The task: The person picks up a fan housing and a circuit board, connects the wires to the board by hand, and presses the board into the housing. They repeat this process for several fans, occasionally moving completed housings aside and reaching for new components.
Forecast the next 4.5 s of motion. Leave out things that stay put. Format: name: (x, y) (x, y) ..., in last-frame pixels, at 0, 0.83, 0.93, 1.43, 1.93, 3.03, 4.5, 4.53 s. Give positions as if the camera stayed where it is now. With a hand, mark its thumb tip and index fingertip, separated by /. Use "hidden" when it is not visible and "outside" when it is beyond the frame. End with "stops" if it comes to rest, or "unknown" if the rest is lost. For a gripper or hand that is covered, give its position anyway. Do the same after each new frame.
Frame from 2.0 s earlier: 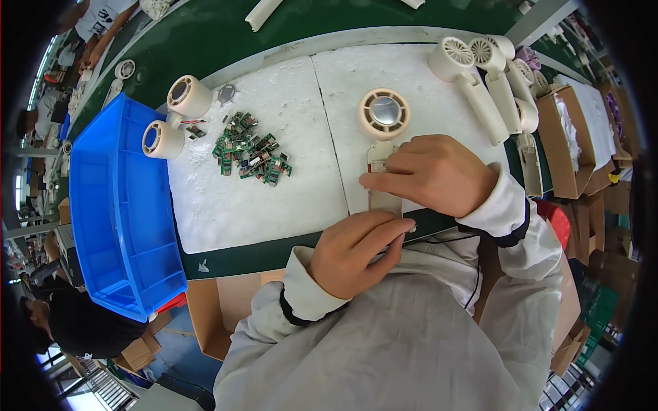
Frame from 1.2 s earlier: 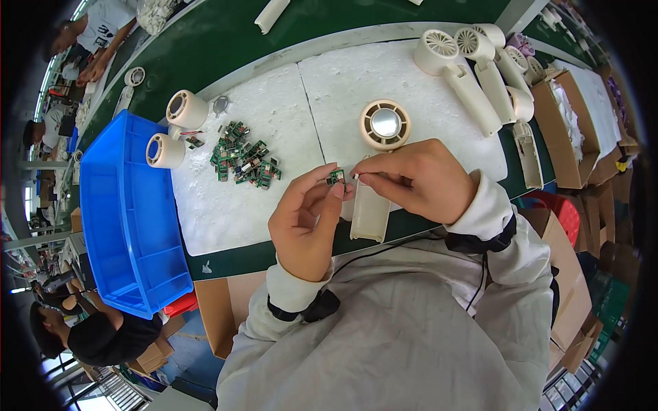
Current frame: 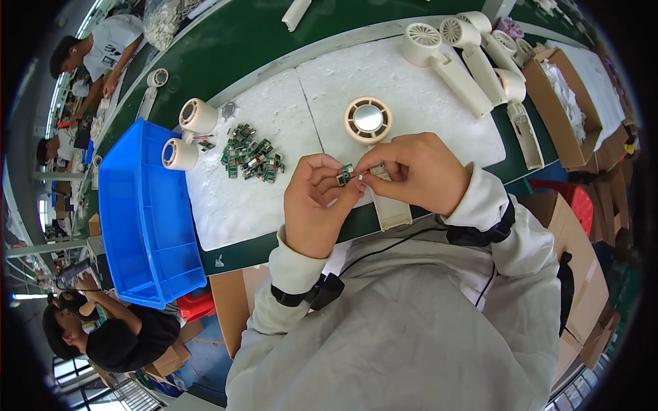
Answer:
cream fan housing: (378, 162) (383, 167) (384, 167) (382, 169) (381, 176) (379, 175) (378, 165) (379, 163)
small green circuit board: (344, 175) (348, 173) (350, 174) (353, 181) (357, 189) (353, 173) (365, 171) (366, 170)
left hand: (358, 187)/(343, 167) (349, 185)/(344, 153) (350, 184)/(347, 154) (345, 191)/(351, 170) (346, 201)/(354, 179) (346, 189)/(347, 166) (349, 189)/(348, 165) (352, 189)/(352, 165)
right hand: (374, 183)/(366, 171) (373, 180)/(366, 170) (373, 180)/(367, 170) (374, 180)/(369, 169) (373, 187)/(368, 177) (373, 197)/(364, 187) (374, 182)/(375, 172) (380, 177)/(381, 167)

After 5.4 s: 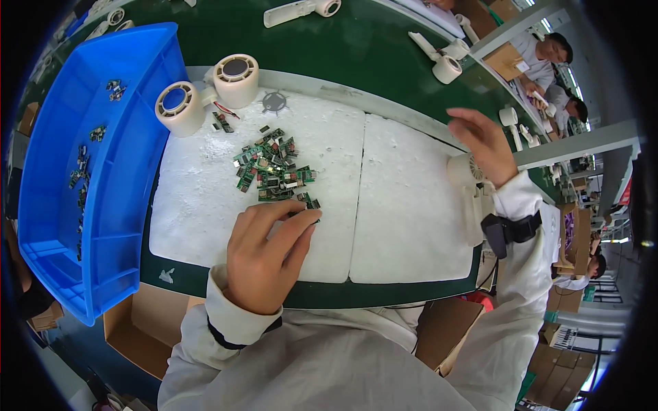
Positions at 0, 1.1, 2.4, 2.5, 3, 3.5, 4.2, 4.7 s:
cream fan housing: hidden (423, 265) (412, 241) (413, 243) (413, 243) (408, 253) (410, 256) (406, 276)
small green circuit board: hidden hidden hidden hidden (378, 249) (382, 249) (383, 256) (389, 287)
left hand: (305, 231)/(314, 212) (307, 241)/(327, 222) (374, 303)/(398, 298) (376, 306)/(400, 302) (374, 261)/(388, 237) (374, 262)/(389, 235) (373, 266)/(391, 243) (374, 290)/(396, 273)
right hand: (457, 132)/(453, 107) (441, 259)/(456, 223) (409, 252)/(403, 239) (409, 253)/(406, 240) (404, 249)/(405, 239) (398, 263)/(395, 253) (398, 270)/(398, 259) (395, 290)/(397, 283)

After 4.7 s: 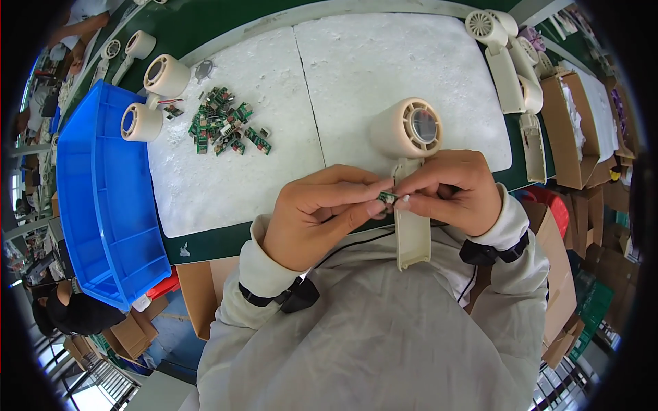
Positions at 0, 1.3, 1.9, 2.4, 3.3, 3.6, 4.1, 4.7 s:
cream fan housing: (411, 180) (412, 179) (411, 169) (417, 168) (416, 174) (419, 178) (421, 178) (427, 178)
small green circuit board: (387, 198) (377, 189) (378, 186) (396, 185) (376, 184) (379, 187) (377, 187) (382, 184)
left hand: (370, 206)/(389, 179) (368, 199)/(377, 170) (363, 198)/(378, 171) (371, 201)/(390, 177) (360, 196)/(380, 172) (368, 198)/(387, 174) stops
right hand: (404, 201)/(400, 191) (404, 207)/(401, 190) (407, 191)/(401, 170) (408, 191)/(408, 175) (411, 191)/(413, 184) stops

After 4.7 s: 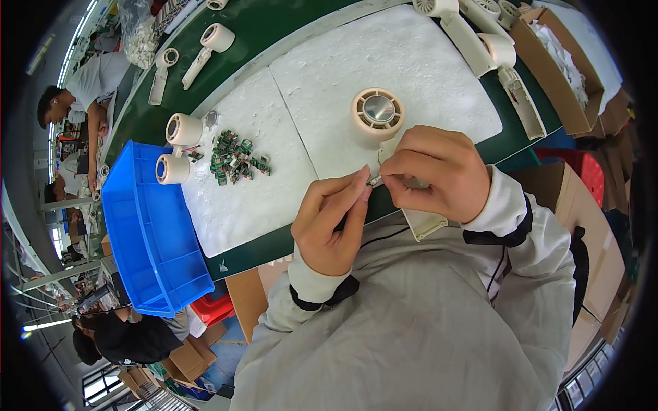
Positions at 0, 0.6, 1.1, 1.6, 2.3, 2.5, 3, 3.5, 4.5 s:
cream fan housing: (399, 164) (397, 162) (394, 94) outside outside stops
small green circuit board: (374, 181) (377, 176) (391, 106) outside (314, 0) stops
cream fan housing: (211, 12) (211, 12) (211, 12) (211, 12) outside outside (402, 85) (389, 147) (368, 148)
small green circuit board: hidden hidden hidden hidden hidden hidden hidden (281, 192) (363, 193)
left hand: (360, 195)/(365, 169) (367, 192)/(366, 166) (277, 197)/(260, 171) (276, 196)/(259, 177) (260, 194)/(248, 183) (254, 192)/(245, 183) (229, 214)/(213, 204) (269, 206)/(265, 193) (365, 207)/(365, 188)
right hand: (397, 182)/(393, 175) (395, 183)/(390, 174) (406, 100)/(400, 88) outside outside outside (441, 91)/(442, 116) (384, 174)/(381, 155) (383, 170)/(361, 162)

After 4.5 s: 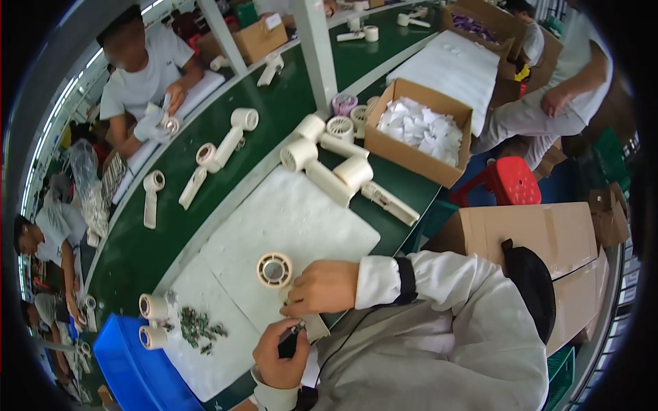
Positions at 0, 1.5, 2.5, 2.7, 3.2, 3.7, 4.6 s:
cream fan housing: (290, 293) (288, 318) (281, 316) (281, 314) (279, 313) (284, 306) (276, 314)
small green circuit board: (296, 328) (291, 319) (278, 305) (279, 305) (280, 303) (295, 304) (285, 303)
left hand: (302, 336)/(296, 324) (289, 329)/(287, 313) (281, 316)/(274, 300) (281, 316)/(274, 299) (283, 315)/(275, 299) (291, 317)/(285, 301) (289, 316)/(282, 299)
right hand: (305, 306)/(287, 306) (304, 320)/(295, 315) (316, 318)/(292, 317) (312, 317)/(294, 314) (313, 310)/(300, 306) (331, 298)/(320, 296) (301, 307)/(287, 306)

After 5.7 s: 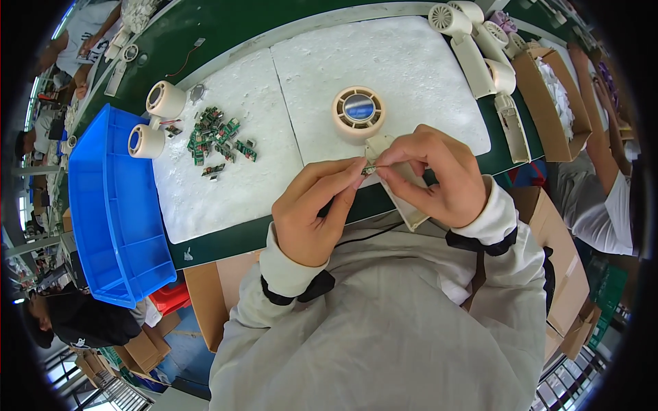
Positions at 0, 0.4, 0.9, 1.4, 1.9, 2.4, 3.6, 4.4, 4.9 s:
cream fan housing: (380, 156) (380, 146) (407, 7) hidden hidden hidden hidden hidden hidden
small green circuit board: (369, 170) (370, 155) outside hidden hidden hidden hidden hidden hidden
cream fan housing: hidden outside outside outside outside (322, 30) (290, 104) (355, 152) (370, 138)
small green circuit board: hidden hidden hidden hidden hidden hidden hidden (264, 174) (363, 206)
left hand: (349, 186)/(356, 163) (354, 179)/(362, 153) (251, 189)/(236, 170) (266, 185)/(257, 162) (269, 184)/(263, 161) (257, 189)/(246, 162) (276, 170)/(264, 147) (273, 177)/(257, 167) (376, 214)/(361, 197)
right hand: (387, 173)/(392, 157) (383, 173)/(403, 157) outside outside outside (374, 69)/(361, 50) (157, 69)/(148, 63) (370, 125)/(340, 94) (389, 173)/(359, 159)

